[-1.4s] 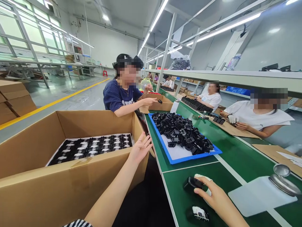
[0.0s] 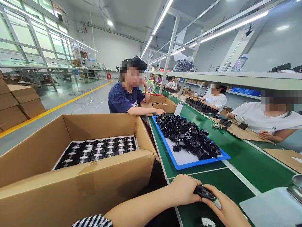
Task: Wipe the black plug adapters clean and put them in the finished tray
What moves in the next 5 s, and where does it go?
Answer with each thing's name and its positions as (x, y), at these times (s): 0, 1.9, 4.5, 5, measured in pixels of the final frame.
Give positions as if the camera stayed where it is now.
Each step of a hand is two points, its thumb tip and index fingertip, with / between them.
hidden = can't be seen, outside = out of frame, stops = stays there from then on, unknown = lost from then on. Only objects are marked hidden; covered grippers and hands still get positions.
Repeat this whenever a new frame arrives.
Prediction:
black plug adapter: (208, 223) (208, 223) (208, 223) (201, 206)
left hand: (204, 199)/(199, 190) (131, 145)/(133, 134) (141, 148)/(141, 149) outside/(194, 192)

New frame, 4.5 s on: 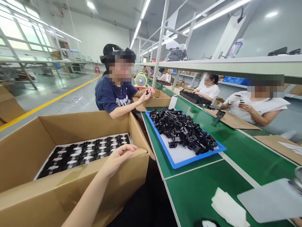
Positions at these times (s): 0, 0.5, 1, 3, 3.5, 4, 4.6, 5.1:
black plug adapter: hidden hidden (229, 189) (206, 210) stops
black plug adapter: (207, 224) (201, 207) (196, 193) (192, 189) (194, 183) (199, 184) (199, 184) (204, 178)
white cleaning wipe: (230, 208) (230, 208) (230, 208) (228, 207) (200, 179) (211, 187) (227, 200) (227, 200)
left hand: (132, 151)/(133, 152) outside/(193, 194) (199, 199)/(196, 184) (194, 201)/(189, 178) (203, 192)/(193, 182) (178, 160)/(183, 153) (183, 155)/(186, 155) (200, 187)/(196, 167)

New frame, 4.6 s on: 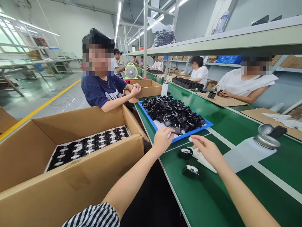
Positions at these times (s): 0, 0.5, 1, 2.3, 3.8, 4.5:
black plug adapter: (185, 153) (189, 148) (190, 150) (193, 150) (184, 149) (184, 149)
left hand: (171, 133)/(174, 132) (186, 155)/(183, 140) (188, 155)/(187, 144) (189, 158)/(189, 155) (185, 162)/(191, 158) (191, 176)/(188, 169)
right hand: (193, 140)/(190, 137) (191, 150)/(186, 142) (192, 151)/(187, 146) (191, 152)/(186, 150) (197, 172)/(196, 168) (194, 176)/(192, 169)

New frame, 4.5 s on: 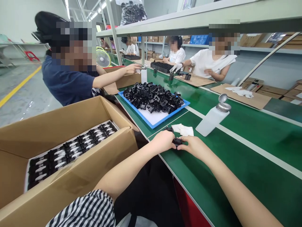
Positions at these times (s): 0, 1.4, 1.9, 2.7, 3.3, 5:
black plug adapter: (177, 143) (181, 137) (176, 141) (174, 145) hidden hidden
black plug adapter: (169, 130) (169, 130) (170, 126) (172, 137) hidden hidden
left hand: (176, 147)/(173, 143) (180, 146)/(179, 141) (170, 130)/(168, 125) (170, 128)/(175, 133) (181, 150)/(180, 148) (183, 157)/(182, 157)
right hand: (178, 146)/(176, 142) (178, 146)/(173, 141) (176, 145)/(176, 139) (163, 152)/(171, 135) unknown

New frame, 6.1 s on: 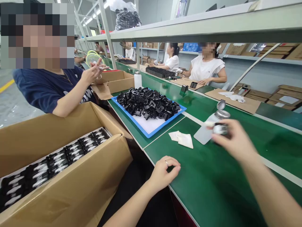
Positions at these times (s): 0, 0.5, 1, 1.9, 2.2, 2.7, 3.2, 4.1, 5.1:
black plug adapter: (220, 129) (170, 148) stops
white cleaning wipe: (174, 136) hidden hidden hidden (176, 132) (147, 118) (104, 113) (108, 110) (112, 112)
left hand: (178, 166)/(180, 168) (175, 158)/(167, 144) (174, 155)/(170, 144) (170, 145)/(167, 135) (178, 134)/(177, 133) (145, 115)/(145, 114) (99, 110)/(102, 108) (102, 109)/(106, 108) (107, 108)/(111, 106)
right hand: (211, 132)/(218, 123) (181, 144)/(182, 134) unknown

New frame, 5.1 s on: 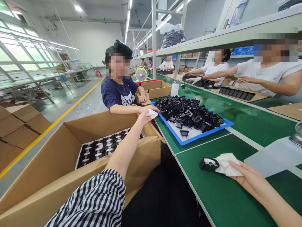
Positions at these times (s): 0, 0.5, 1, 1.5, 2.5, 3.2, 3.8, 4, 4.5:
black plug adapter: (209, 165) (209, 165) (209, 162) (162, 118) (188, 145) (188, 140) (182, 126) (181, 132) (175, 144)
white cleaning wipe: (228, 165) (227, 163) (233, 161) (232, 162) (215, 161) (219, 150) (226, 143) (223, 146) (188, 150)
white cleaning wipe: (152, 114) (171, 120) (212, 149) (212, 149) (212, 149) hidden hidden hidden hidden
left hand: (149, 110)/(152, 109) (172, 117)/(172, 116) (215, 170)/(208, 156) (165, 121)/(162, 116) (192, 151)/(191, 142) (190, 145)/(188, 137) (185, 132)/(182, 127) (188, 135)/(184, 131) (182, 147)/(177, 141)
right hand: (227, 162)/(222, 155) (227, 160)/(222, 156) (235, 158)/(232, 155) (232, 158)/(229, 154) (219, 157)/(213, 156) (225, 147)/(219, 150) (226, 144)/(225, 146) (226, 143)/(224, 146) (191, 147)/(187, 148)

